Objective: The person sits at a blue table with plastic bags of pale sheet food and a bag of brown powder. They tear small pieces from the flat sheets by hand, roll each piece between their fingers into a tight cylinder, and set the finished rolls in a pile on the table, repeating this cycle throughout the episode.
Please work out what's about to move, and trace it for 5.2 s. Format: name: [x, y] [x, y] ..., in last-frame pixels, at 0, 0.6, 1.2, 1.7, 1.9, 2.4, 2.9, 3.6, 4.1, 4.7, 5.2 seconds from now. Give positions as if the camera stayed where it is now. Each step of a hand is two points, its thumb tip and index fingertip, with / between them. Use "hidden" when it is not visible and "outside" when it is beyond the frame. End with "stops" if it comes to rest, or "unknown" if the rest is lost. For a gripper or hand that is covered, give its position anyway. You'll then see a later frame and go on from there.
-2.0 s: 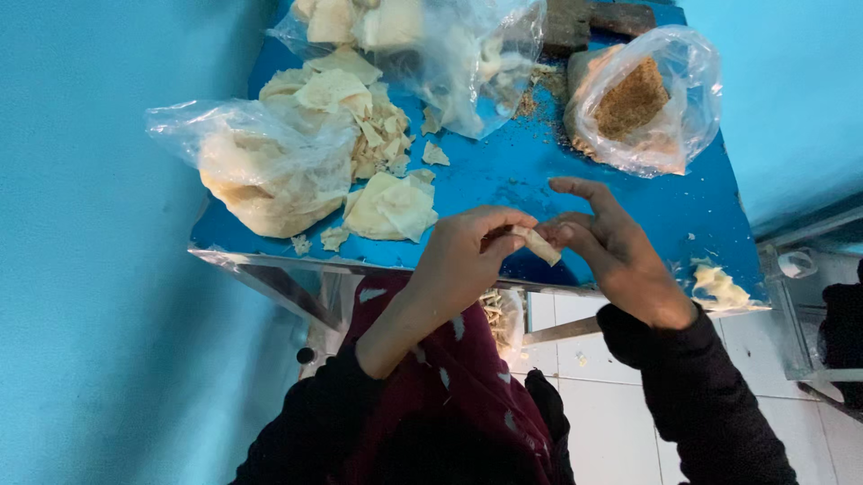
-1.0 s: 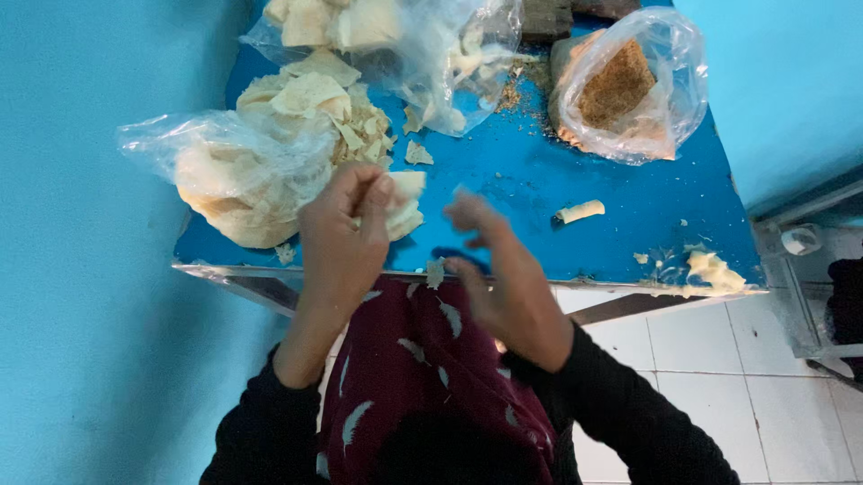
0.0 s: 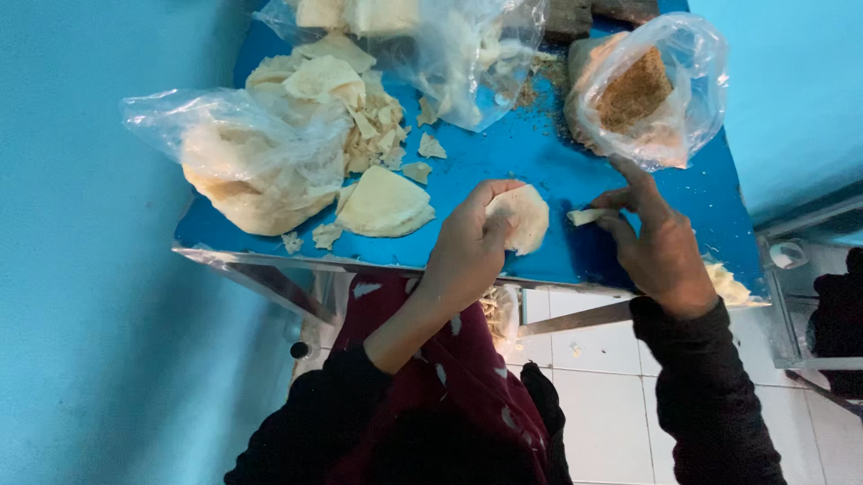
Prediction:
pale pastry roll: [588, 216] [607, 244] [614, 216] stops
pale pastry wrapper: [519, 218] [494, 229] [503, 239] stops
left hand: [507, 215]/[517, 188] [499, 241]/[491, 234] [503, 282]/[501, 255] [502, 282]/[501, 254] [485, 286]/[489, 258] [472, 281]/[480, 259] [472, 282]/[478, 259] [474, 281]/[483, 258] [474, 276]/[483, 252] [465, 249]/[448, 234] [461, 248]/[449, 243]
right hand: [604, 221]/[618, 156] [639, 230]/[593, 197] [714, 206]/[695, 172] [739, 317]/[705, 277] [744, 325]/[699, 293] [543, 227]/[489, 212] [563, 259]/[505, 243] [624, 91]/[628, 74] [606, 110]/[611, 101] [569, 176]/[581, 146] [518, 254]/[503, 215]

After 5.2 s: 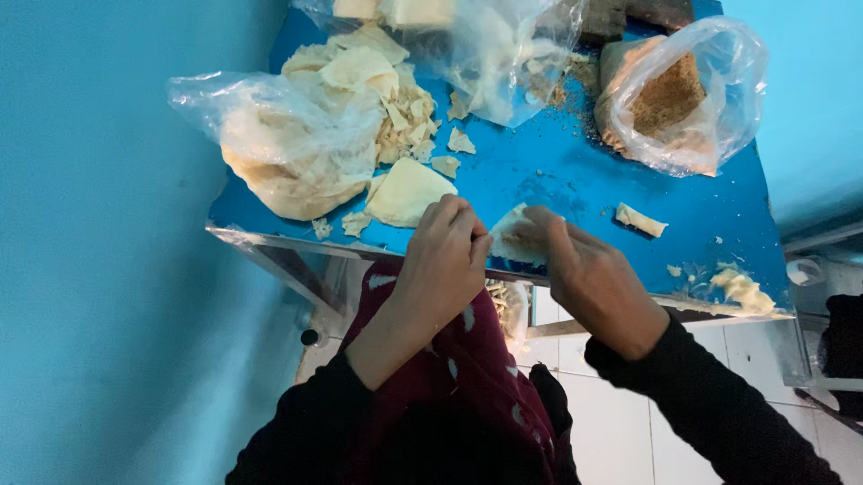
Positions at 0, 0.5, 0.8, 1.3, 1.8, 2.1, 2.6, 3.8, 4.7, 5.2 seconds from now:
pale pastry wrapper: [514, 234] [525, 236] [527, 236] [523, 233] [521, 229] [522, 222] [521, 229] [522, 207] [624, 183] [624, 183]
pale pastry wrapper: hidden hidden hidden hidden hidden hidden hidden hidden [416, 198] [407, 179]
left hand: [489, 242]/[477, 237] [501, 233]/[489, 228] [500, 241]/[499, 234] [499, 253]/[506, 246] [508, 233]/[512, 229] [514, 250]/[511, 240] [518, 228]/[508, 221] [535, 234]/[520, 181] [406, 181]/[407, 175] [399, 189]/[398, 175]
right hand: [545, 252]/[534, 212] [570, 256]/[568, 209] [570, 250]/[566, 204] [546, 258]/[543, 199] [527, 241]/[515, 168] [542, 251]/[538, 191] [537, 234]/[527, 155] [543, 239]/[543, 190] [430, 202]/[422, 147] [425, 210]/[404, 153]

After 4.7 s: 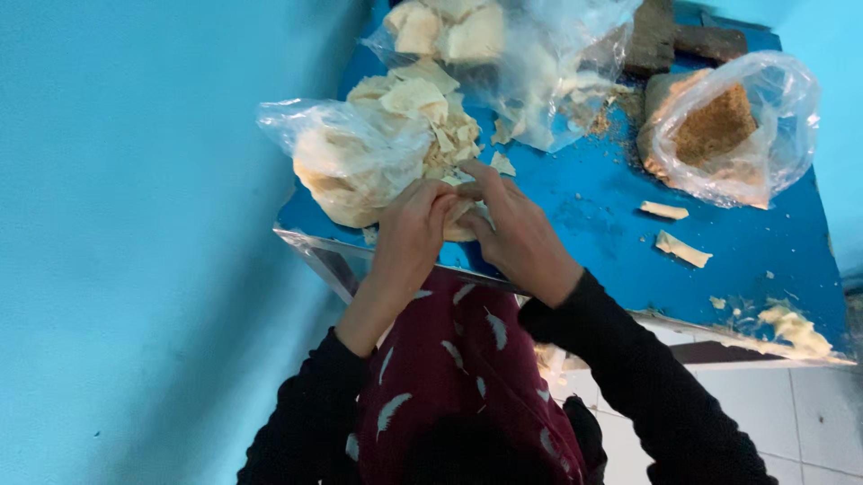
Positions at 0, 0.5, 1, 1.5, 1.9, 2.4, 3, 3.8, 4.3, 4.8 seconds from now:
pale pastry wrapper: [457, 213] [450, 195] [453, 206] [502, 199] [526, 256] [603, 268] [573, 259] stops
pale pastry wrapper: hidden hidden hidden hidden hidden [478, 241] [440, 206] stops
left hand: [449, 196]/[450, 191] [442, 202]/[442, 189] [408, 192]/[416, 175] [448, 214]/[456, 202] [513, 268]/[517, 248] [469, 234]/[457, 217] [551, 293]/[556, 268] [547, 297]/[559, 269] [542, 294]/[550, 272] [537, 293]/[547, 274]
right hand: [469, 216]/[465, 166] [464, 223]/[449, 170] [476, 215]/[480, 152] [522, 199]/[547, 152] [548, 280]/[579, 234] [648, 260]/[658, 232] [768, 328]/[758, 285] [840, 349]/[788, 312] [608, 257]/[562, 229] [624, 245]/[578, 220]

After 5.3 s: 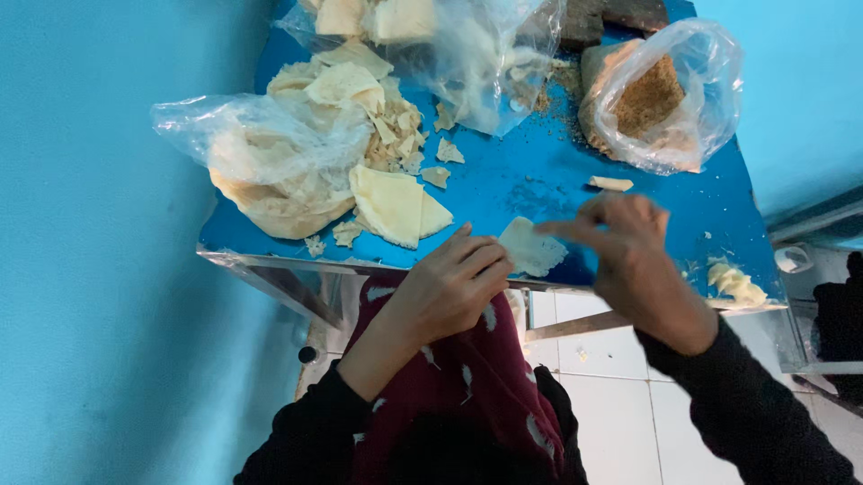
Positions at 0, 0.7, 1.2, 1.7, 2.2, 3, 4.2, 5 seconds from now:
pale pastry wrapper: [531, 248] [531, 248] [531, 248] [531, 248] [531, 248] [526, 249] [526, 238] [525, 226]
left hand: [501, 286]/[509, 267] [501, 288]/[509, 267] [501, 286]/[508, 266] [502, 270]/[505, 250] [499, 262]/[480, 249] [496, 257]/[484, 253] [508, 266]/[520, 246] [509, 253]/[516, 241]
right hand: [604, 246]/[543, 231] [655, 208]/[632, 186] [618, 92]/[613, 79] [619, 114]/[627, 115] [628, 151]/[643, 123] [564, 252]/[564, 223] [546, 281]/[543, 221] [538, 250]/[534, 209]

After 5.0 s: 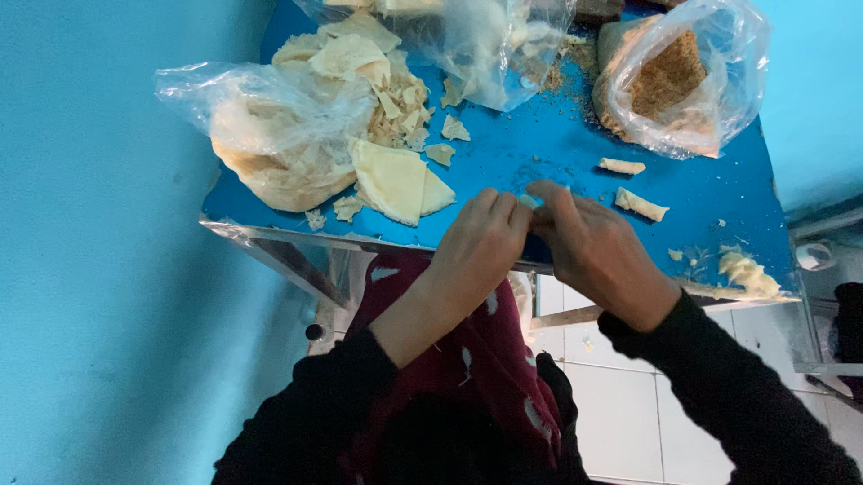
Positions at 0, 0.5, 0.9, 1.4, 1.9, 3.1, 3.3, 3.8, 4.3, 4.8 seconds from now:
pale pastry wrapper: [527, 205] [526, 208] [531, 228] [525, 213] [577, 196] [622, 180] [629, 177] stops
pale pastry wrapper: [391, 181] [391, 181] [391, 181] [391, 181] [392, 175] [504, 174] [502, 184] [516, 178] [534, 231] [532, 231]
left hand: [510, 232]/[518, 221] [507, 236]/[511, 224] [506, 244]/[509, 235] [537, 238]/[516, 184] [407, 215]/[404, 197] [463, 188]/[446, 164] [504, 197]/[479, 167] [441, 186]/[441, 150] [509, 263]/[506, 242] [505, 276]/[517, 250]
right hand: [540, 229]/[536, 186] [548, 234]/[539, 182] [554, 234]/[540, 183] [566, 249]/[540, 197] [582, 202]/[592, 154] [526, 149]/[525, 99] [524, 169]/[519, 121] [553, 195]/[543, 154] [784, 337]/[750, 292] [634, 256]/[578, 230]

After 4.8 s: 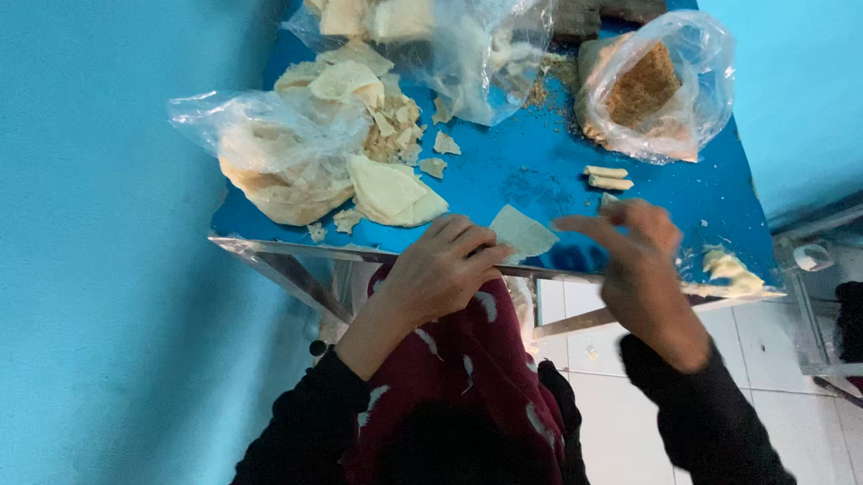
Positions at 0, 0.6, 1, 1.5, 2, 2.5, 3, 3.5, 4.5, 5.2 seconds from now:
pale pastry wrapper: [520, 234] [519, 233] [520, 234] [518, 237] [514, 240] [514, 240] [514, 240] [514, 240] [503, 242] [506, 239]
left hand: [497, 279]/[506, 253] [493, 274]/[502, 253] [492, 275]/[502, 251] [489, 275]/[498, 254] [483, 267]/[482, 262] [489, 268]/[489, 261] [488, 269]/[488, 256] [481, 264]/[480, 259] [478, 262]/[483, 255] [489, 266]/[498, 255]
right hand: [619, 255]/[564, 232] [562, 214]/[542, 216] [565, 211]/[530, 196] [560, 203]/[525, 180] [648, 190]/[604, 179] [640, 94]/[639, 61] [613, 104]/[623, 104] [618, 131]/[637, 85] [550, 254]/[528, 224] [525, 282]/[534, 219]

